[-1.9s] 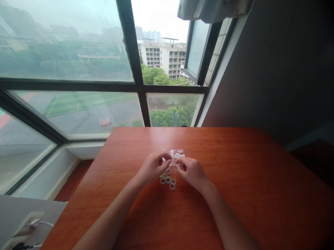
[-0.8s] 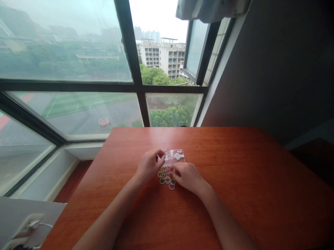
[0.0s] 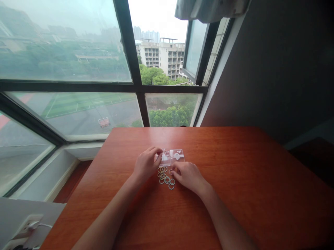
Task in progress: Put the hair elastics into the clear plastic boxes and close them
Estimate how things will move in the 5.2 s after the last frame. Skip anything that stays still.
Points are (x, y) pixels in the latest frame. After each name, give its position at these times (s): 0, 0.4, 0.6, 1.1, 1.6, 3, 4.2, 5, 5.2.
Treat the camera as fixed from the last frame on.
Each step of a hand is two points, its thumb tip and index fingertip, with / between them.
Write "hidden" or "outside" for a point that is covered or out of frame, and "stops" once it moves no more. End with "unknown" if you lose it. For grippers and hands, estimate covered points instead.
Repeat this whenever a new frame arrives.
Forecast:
pink hair elastic: (170, 172) (171, 172) (172, 162) (172, 160) (166, 156) hidden hidden hidden hidden
blue hair elastic: (167, 180) (167, 180) (167, 180) (167, 180) (167, 180) (167, 180) (170, 172) (170, 165) (171, 164)
left hand: (160, 155)/(162, 155) (163, 157)/(165, 157) (169, 161)/(170, 161) (168, 161)/(169, 163) (164, 159)/(165, 160) (155, 156)/(157, 156) (156, 158)/(158, 159) (164, 164)/(167, 165) (169, 167)/(170, 168)
right hand: (173, 171)/(174, 172) (174, 172)/(174, 173) (175, 165)/(174, 166) (177, 162)/(177, 163) (176, 162)/(174, 158) (173, 174)/(170, 175) (173, 172)/(172, 174) (173, 169)/(172, 170) (174, 166)/(173, 167)

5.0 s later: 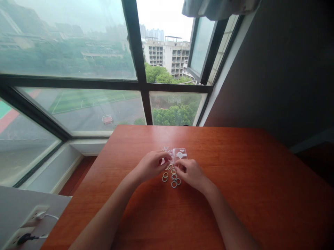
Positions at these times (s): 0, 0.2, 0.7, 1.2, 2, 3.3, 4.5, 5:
blue hair elastic: (173, 163) (175, 162) (169, 161) (163, 159) hidden hidden hidden hidden
blue hair elastic: (174, 178) (174, 178) (174, 178) (174, 177) (175, 164) (163, 157) hidden hidden
blue hair elastic: (178, 181) (178, 181) (178, 181) (178, 181) (178, 181) (178, 177) (162, 158) hidden
left hand: (167, 162)/(170, 163) (172, 165)/(173, 167) (167, 163)/(168, 165) (160, 158)/(161, 161) (173, 165)/(173, 166) (161, 156)/(161, 158) stops
right hand: (176, 168)/(175, 169) (177, 165)/(176, 165) (178, 165)/(175, 166) (176, 175)/(179, 178) (178, 165)/(178, 167) (181, 176)/(181, 178) (177, 173)/(178, 175) (180, 175)/(179, 178)

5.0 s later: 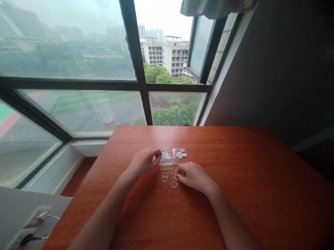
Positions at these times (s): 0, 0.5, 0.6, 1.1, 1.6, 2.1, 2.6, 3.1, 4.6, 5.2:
green hair elastic: (176, 177) (176, 165) (176, 164) (164, 159) hidden hidden hidden hidden hidden hidden
green hair elastic: (164, 179) (164, 179) (164, 179) (164, 179) (164, 179) (168, 176) (172, 164) (165, 159) hidden hidden
green hair elastic: (174, 185) (174, 185) (174, 185) (174, 185) (174, 185) (174, 185) (174, 185) (174, 185) (174, 162) (162, 160)
left hand: (159, 157)/(160, 159) (172, 165)/(171, 166) (174, 167)/(174, 168) (162, 158)/(163, 161) (160, 157)/(161, 159) (160, 156)/(162, 158) (170, 163)/(170, 166) (163, 159)/(165, 162) (173, 165)/(172, 168) (160, 158)/(160, 160)
right hand: (180, 175)/(179, 178) (179, 165)/(179, 167) (179, 165)/(179, 166) (177, 167)/(177, 168) (168, 181)/(165, 183) (172, 179)/(169, 181) (175, 169)/(174, 170) (176, 170)/(175, 170) (177, 164)/(176, 166) (172, 171)/(171, 173)

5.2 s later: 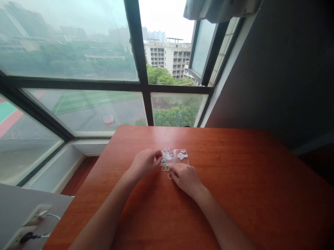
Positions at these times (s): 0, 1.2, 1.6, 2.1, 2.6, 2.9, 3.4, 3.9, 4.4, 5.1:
green hair elastic: (168, 168) (173, 171) (172, 168) (174, 164) (164, 160) (164, 161) (165, 161) hidden hidden hidden
yellow hair elastic: (177, 174) (177, 174) (177, 174) (177, 174) (177, 174) (177, 174) (177, 174) (177, 174) (178, 174) (176, 164)
left hand: (161, 158)/(161, 160) (163, 160)/(164, 163) (165, 162)/(166, 163) (173, 165)/(173, 169) (162, 159)/(162, 163) (162, 160)/(163, 163) (163, 160)/(162, 163) (163, 159)/(164, 162) (164, 161)/(165, 164) (174, 166)/(175, 169)
right hand: (173, 172)/(172, 173) (176, 174)/(175, 176) (176, 171)/(174, 172) (176, 167)/(174, 167) (178, 166)/(177, 167) (179, 166)/(176, 168) (179, 167)/(176, 168) (180, 171)/(178, 172) (180, 173)/(179, 175) (179, 165)/(179, 166)

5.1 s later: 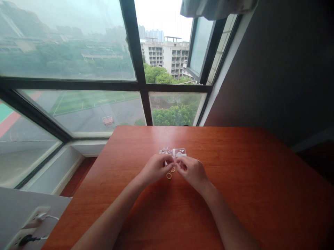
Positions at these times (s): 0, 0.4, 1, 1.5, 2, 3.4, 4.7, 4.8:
yellow hair elastic: (175, 163) (182, 167) (176, 163) (176, 159) (175, 162) hidden hidden hidden
yellow hair elastic: (172, 169) (172, 169) (172, 169) (172, 169) (172, 169) (174, 163) hidden hidden
yellow hair elastic: (167, 170) (167, 170) (167, 170) (167, 170) (167, 170) (167, 170) (171, 162) (172, 161)
left hand: (173, 165)/(173, 168) (168, 162)/(169, 165) (164, 162)/(165, 165) (165, 174)/(166, 177) (165, 176)/(166, 180) (173, 164)/(174, 167) (168, 160)/(169, 163) (171, 161)/(171, 164)
right hand: (178, 164)/(177, 166) (187, 164)/(186, 166) (179, 167)/(178, 168) (178, 160)/(177, 161) (178, 164)/(175, 165) stops

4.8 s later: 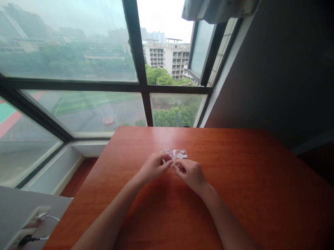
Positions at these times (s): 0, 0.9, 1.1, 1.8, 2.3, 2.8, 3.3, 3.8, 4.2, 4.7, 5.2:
clear plastic box: (167, 156) (167, 156) (167, 156) (167, 156) (167, 156) (167, 156) (167, 156) (167, 158) (167, 161) (170, 162) (174, 163)
clear plastic lid with white label: (180, 156) (180, 156) (180, 156) (180, 156) (180, 156) (180, 156) (180, 156) (180, 157) (184, 159) (177, 159) (175, 161)
yellow hair elastic: (163, 169) (163, 169) (163, 169) (167, 159) (173, 163) (170, 160) hidden hidden hidden hidden hidden
left hand: (172, 162)/(172, 165) (162, 157)/(165, 157) (163, 157)/(165, 158) (166, 161)/(168, 162) (174, 163)/(174, 166) (166, 161)/(168, 162) (165, 158)/(167, 159) (163, 167)/(163, 150) (164, 169)/(165, 151) (168, 171)/(169, 153) (171, 172)/(172, 150)
right hand: (177, 166)/(175, 167) (171, 176)/(167, 176) (172, 175)/(169, 175) (174, 174)/(173, 175) (176, 167)/(174, 169) (179, 164)/(177, 164) (179, 165)/(175, 159) (178, 167)/(181, 150) (180, 164)/(184, 149) (175, 164)/(178, 151) (172, 169)/(174, 152)

